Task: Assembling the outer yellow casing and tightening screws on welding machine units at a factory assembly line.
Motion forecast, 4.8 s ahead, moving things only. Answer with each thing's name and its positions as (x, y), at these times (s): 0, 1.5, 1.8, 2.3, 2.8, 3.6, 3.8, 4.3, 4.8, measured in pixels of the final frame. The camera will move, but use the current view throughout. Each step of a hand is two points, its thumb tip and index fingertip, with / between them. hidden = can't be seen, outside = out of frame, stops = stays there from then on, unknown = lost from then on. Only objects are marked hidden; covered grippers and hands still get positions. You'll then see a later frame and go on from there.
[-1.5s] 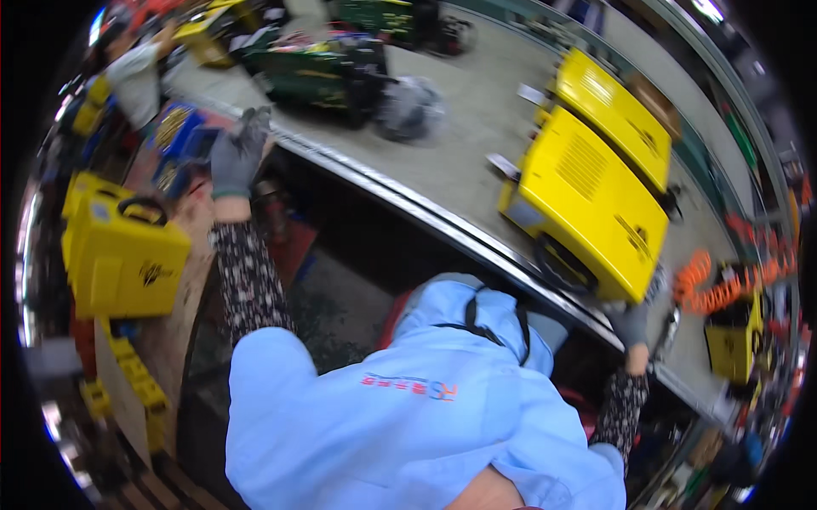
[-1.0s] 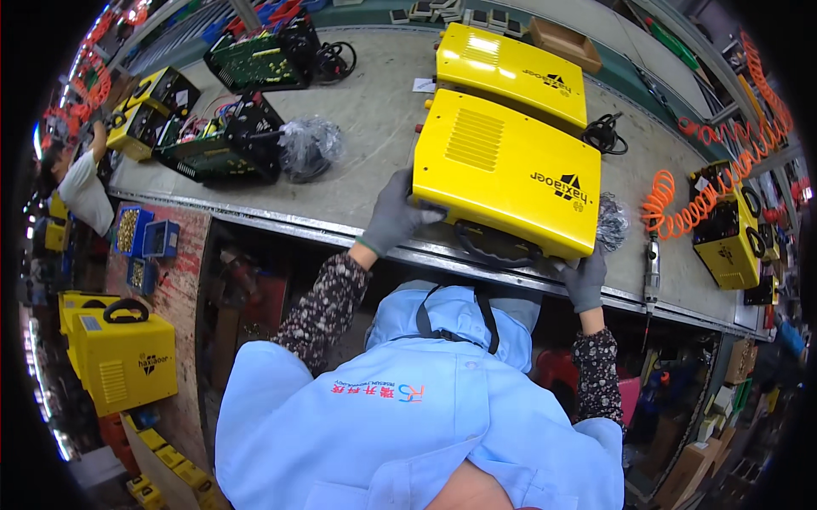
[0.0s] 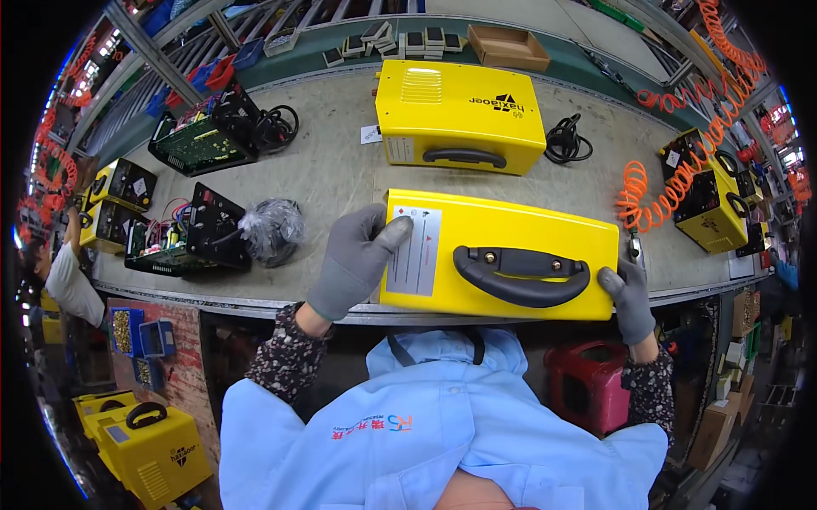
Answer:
yellow welding machine: (500, 255) (488, 229) stops
yellow welding machine: (460, 115) (456, 117) (459, 99) (482, 97) (476, 98) (476, 118) (469, 114) stops
pneumatic screwdriver with orange coiled hose: (634, 249) (634, 249) (634, 249) (634, 249) (635, 249) (636, 250) (634, 258) (660, 170) (577, 30)
left hand: (405, 227)/(403, 231) (423, 178)/(432, 163) (435, 124)/(431, 113) (465, 36)/(457, 32) (454, 54)/(450, 55) (465, 63)/(453, 62) (502, 69)/(496, 64) (534, 97)/(545, 96) (534, 100)/(548, 102)
right hand: (600, 273)/(592, 269) (527, 183)/(527, 160) (531, 154)/(535, 143) (568, 89)/(570, 99) (539, 73)/(541, 85) (619, 254)/(639, 245) (622, 263)/(643, 263) (663, 178)/(657, 167) (578, 28)/(578, 18)

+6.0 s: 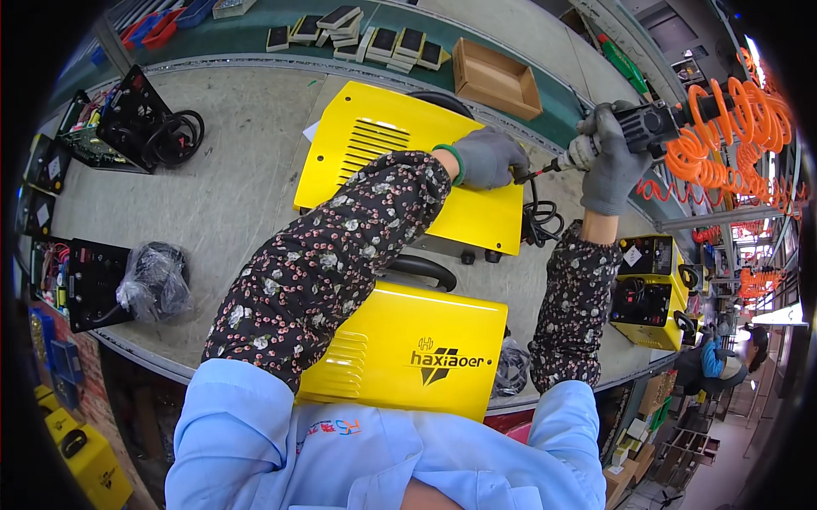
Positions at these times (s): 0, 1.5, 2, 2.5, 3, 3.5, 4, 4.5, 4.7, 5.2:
pneumatic screwdriver with orange coiled hose: (615, 139) (644, 316) (647, 308) (693, 317) (683, 478) (584, 405) (567, 433) (552, 323) (575, 318) hidden
left hand: (506, 176)/(517, 175) (477, 250)/(499, 238) (477, 250)/(499, 240) (499, 248)/(506, 235) (454, 169)/(453, 175) (409, 228)/(427, 212) (418, 231)/(430, 211) (418, 234)/(430, 214) (422, 228)/(432, 210) (426, 202)/(424, 196)
right hand: (604, 112)/(614, 104) (611, 228)/(626, 189) (606, 215)/(626, 190) (614, 201)/(638, 190) (630, 171)/(645, 146) (538, 157)/(567, 125) (535, 161)/(563, 129) (506, 148)/(527, 113) (522, 139)/(542, 108) (569, 25)/outside

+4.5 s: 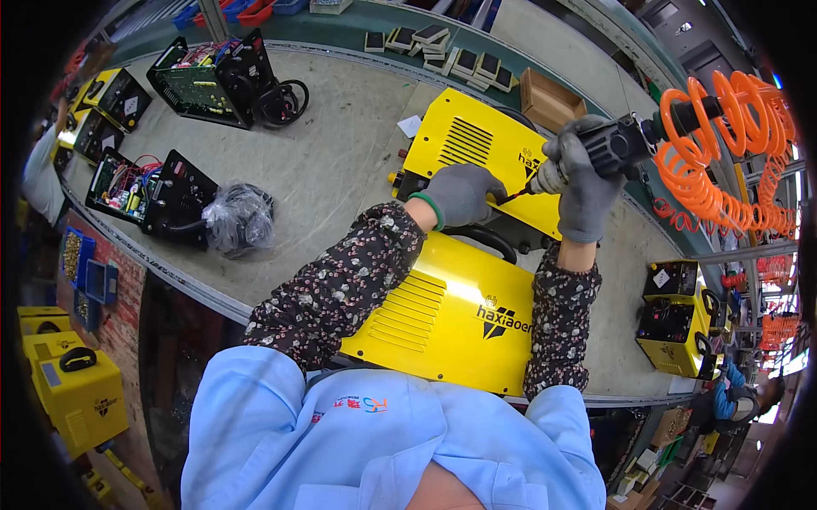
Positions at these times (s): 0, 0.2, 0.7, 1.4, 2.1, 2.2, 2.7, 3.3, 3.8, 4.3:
pneumatic screwdriver with orange coiled hose: (592, 157) (599, 156) (621, 98) (508, 81) (510, 77) (520, 69) (510, 49) (514, 45) (514, 45) (506, 42)
left hand: (487, 213)/(497, 200) (490, 209)/(499, 197) (496, 188)/(494, 185) (426, 172)/(433, 159) (435, 178)/(435, 166) (437, 175)/(437, 166) (419, 139)/(425, 136) (430, 152)/(436, 134) (439, 145)/(437, 134) (438, 147)/(440, 136)
right hand: (564, 140)/(578, 120) (574, 136)/(587, 118) (600, 65)/(604, 50) (479, 61)/(489, 44) (481, 65)/(486, 45) (491, 48)/(496, 30) (479, 33)/(489, 21) (485, 30)/(500, 25) (480, 34)/(503, 31) (475, 34)/(488, 28)

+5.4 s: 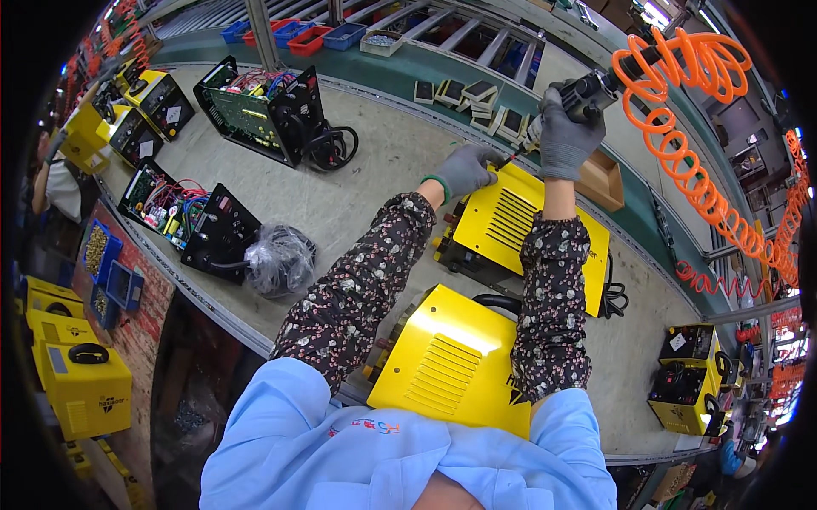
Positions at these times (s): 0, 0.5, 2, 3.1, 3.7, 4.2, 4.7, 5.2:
pneumatic screwdriver with orange coiled hose: (571, 107) (569, 105) (536, 270) (516, 254) (515, 234) (520, 230) (519, 225) (541, 275)
left hand: (494, 180)/(503, 164) (497, 180)/(501, 167) (433, 313)/(447, 282) (434, 314)/(446, 287) (435, 305)/(445, 281) (443, 293)/(449, 274) (450, 288)/(453, 269) (455, 281)/(455, 265)
right hand: (548, 90)/(565, 86) (546, 89)/(559, 85) (514, 241)/(518, 209) (482, 232)/(495, 206) (479, 219)/(501, 201) (497, 204)/(511, 184) (492, 206)/(509, 177) (521, 233)/(513, 235)

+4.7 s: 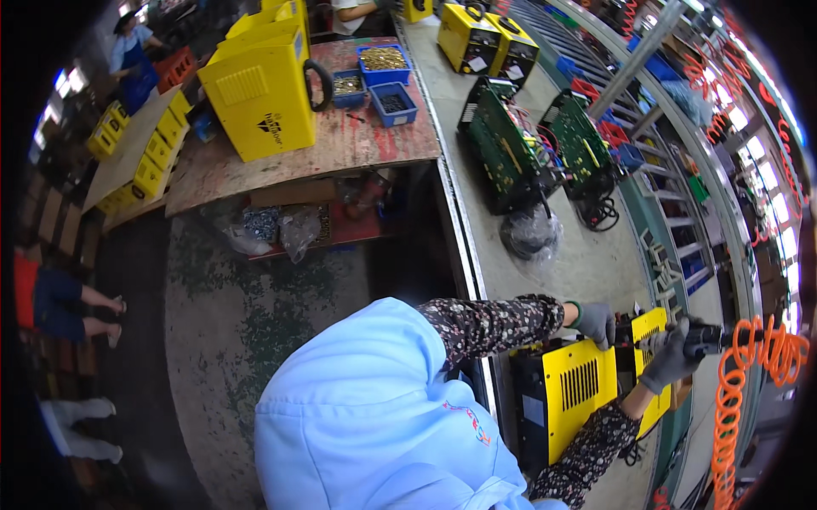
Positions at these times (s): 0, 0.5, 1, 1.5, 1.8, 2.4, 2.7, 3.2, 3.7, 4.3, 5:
pneumatic screwdriver with orange coiled hose: (683, 339) (687, 360) (669, 366) (665, 358) (659, 361) (662, 346) (659, 348) (663, 345) (660, 340) (664, 346) (666, 355)
left hand: (602, 352)/(609, 344) (604, 351)/(609, 344) (594, 304)/(596, 314) (559, 365)/(572, 357) (557, 364)/(572, 355) (573, 361)/(580, 356) (572, 361)/(578, 357) (573, 361)/(579, 356) (572, 361)/(578, 356) (570, 359)/(573, 357) (567, 360)/(571, 355)
right hand: (684, 322)/(694, 318) (697, 335)/(689, 336) (674, 353)/(680, 336) (663, 334)/(673, 321) (639, 350)/(652, 333) (652, 321)/(667, 312) (664, 335)/(666, 318) (657, 325)/(672, 316) (662, 328)/(663, 314) (656, 325)/(670, 316) (657, 332)/(672, 322)

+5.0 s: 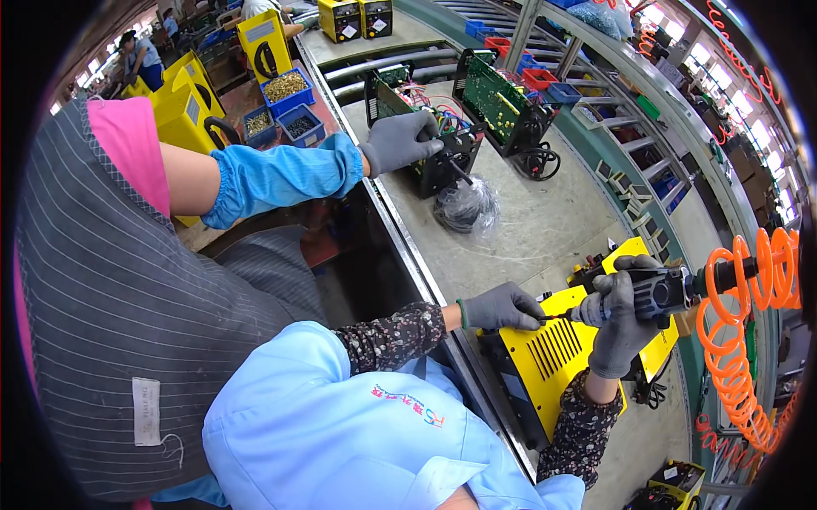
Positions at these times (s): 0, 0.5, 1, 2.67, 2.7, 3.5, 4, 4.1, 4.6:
pneumatic screwdriver with orange coiled hose: (636, 298) (632, 299) (638, 302) (622, 316) (621, 314) (589, 325) (591, 331) (591, 334) (641, 394)
left hand: (535, 327)/(541, 320) (535, 327)/(541, 320) (534, 327)/(539, 319) (499, 353)/(516, 340) (499, 353)/(515, 340) (509, 347)/(515, 333) (503, 347)/(510, 332) (504, 349)/(511, 334) (506, 352)/(509, 340)
right hand: (616, 275)/(633, 257) (619, 270)/(638, 256) (620, 276)/(641, 260) (603, 300)/(616, 273) (601, 299)/(614, 272) (555, 313)/(579, 290) (555, 318)/(576, 302) (554, 322)/(573, 307) (633, 373)/(653, 347)

